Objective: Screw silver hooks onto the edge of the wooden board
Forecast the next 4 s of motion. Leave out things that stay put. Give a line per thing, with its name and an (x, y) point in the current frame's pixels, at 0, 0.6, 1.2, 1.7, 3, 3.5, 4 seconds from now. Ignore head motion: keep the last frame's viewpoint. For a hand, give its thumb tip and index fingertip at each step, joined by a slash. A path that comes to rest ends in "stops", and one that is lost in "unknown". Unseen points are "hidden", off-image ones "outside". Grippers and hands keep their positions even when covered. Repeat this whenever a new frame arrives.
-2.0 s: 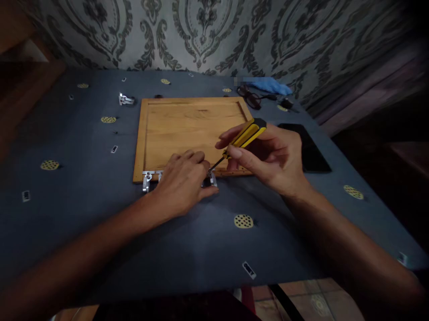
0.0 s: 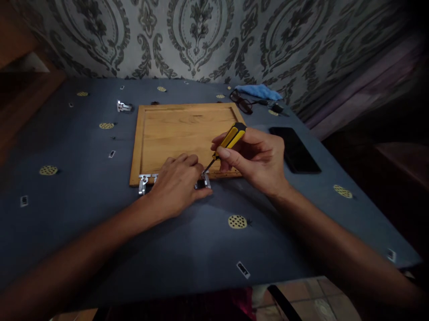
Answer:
yellow and black screwdriver: (228, 143) (250, 133) (234, 141) (230, 144) (250, 139) (234, 143) (230, 143)
right hand: (211, 156)/(213, 148) (223, 142)/(236, 143) (212, 150)/(227, 153) (208, 158)/(214, 148) (218, 146)/(227, 152) (207, 155)/(219, 157) (211, 151)/(208, 146)

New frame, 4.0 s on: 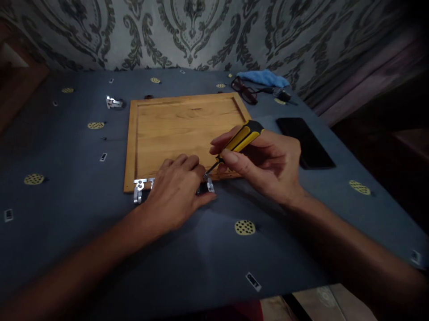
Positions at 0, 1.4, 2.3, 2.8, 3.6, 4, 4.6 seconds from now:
yellow and black screwdriver: (237, 144) (232, 145) (237, 145) (270, 130) (241, 143) (248, 144) (258, 146)
right hand: (214, 154)/(210, 148) (213, 160)/(208, 150) (205, 160)/(225, 159) (235, 133)/(242, 142) (208, 156)/(227, 159) (211, 156)/(232, 160) (229, 151)/(237, 152)

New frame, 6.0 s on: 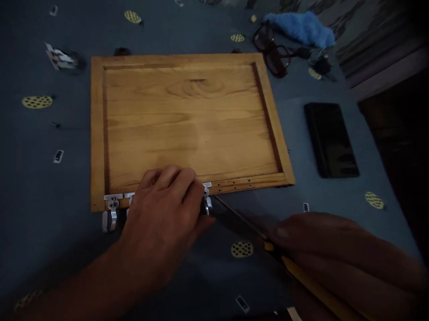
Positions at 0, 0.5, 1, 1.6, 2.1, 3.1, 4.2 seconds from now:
yellow and black screwdriver: (295, 269) hidden hidden (310, 281) (318, 276) (322, 274) (318, 271)
left hand: (205, 204)/(200, 195) (204, 208)/(200, 192) (203, 210)/(198, 194) (190, 199)/(179, 174) (155, 207)/(144, 175) (196, 219)/(185, 194) (206, 210)/(199, 190)

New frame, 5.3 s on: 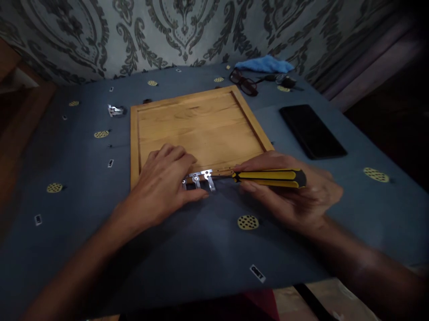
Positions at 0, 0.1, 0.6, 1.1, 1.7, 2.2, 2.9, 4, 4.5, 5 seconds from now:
yellow and black screwdriver: (263, 177) (264, 177) (264, 177) (265, 174) (261, 171) (263, 172) (266, 172) hidden (271, 172) (270, 174)
small dark screw: (110, 145) (110, 145) hidden hidden (103, 138) hidden hidden (214, 168) (213, 169) hidden
left hand: (207, 192)/(194, 174) (203, 194)/(191, 176) (152, 153)/(151, 149) (104, 145)/(114, 140) (94, 140)/(109, 135) (107, 150)/(114, 152) (145, 146)/(144, 147) (210, 171)/(213, 176) (210, 172)/(212, 177) (210, 177)/(201, 169)
right hand: (233, 181)/(234, 174) (234, 180)/(234, 174) (236, 177)/(234, 172) (236, 174)/(236, 167) (241, 173)/(240, 166) unknown

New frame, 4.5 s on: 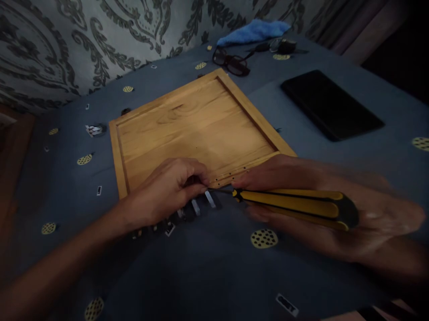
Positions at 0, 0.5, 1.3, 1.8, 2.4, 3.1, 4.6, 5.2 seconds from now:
yellow and black screwdriver: (282, 201) (280, 202) (276, 200) (271, 186) (264, 185) (188, 181) (207, 173) (205, 184)
left hand: (205, 186)/(209, 191) (205, 195)/(193, 186) (214, 205)/(201, 191) (213, 205)/(199, 192) (214, 205)/(199, 190) (216, 205)/(200, 187) (216, 206)/(199, 192) (216, 206)/(199, 191)
right hand: (238, 206)/(239, 190) (235, 207)/(235, 191) (235, 200)/(233, 194) (232, 186)/(239, 185) (229, 188)/(233, 192) (162, 206)/(182, 188) (192, 174)/(190, 176) (185, 196)/(197, 173)

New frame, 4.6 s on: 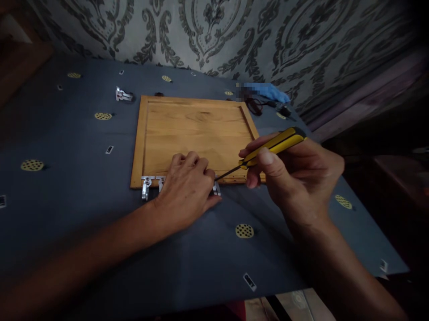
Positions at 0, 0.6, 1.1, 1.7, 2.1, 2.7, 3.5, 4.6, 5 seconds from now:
yellow and black screwdriver: (265, 150) (265, 154) (267, 161) (303, 152) (279, 154) (265, 154) (264, 161) (263, 153) (264, 161)
right hand: (251, 149)/(248, 150) (245, 160)/(255, 149) (245, 167)/(255, 159) (278, 154)/(279, 149) (256, 156)/(262, 157) (258, 157)/(249, 137) (251, 165)/(252, 159) (254, 158)/(254, 140) (245, 166)/(261, 153)

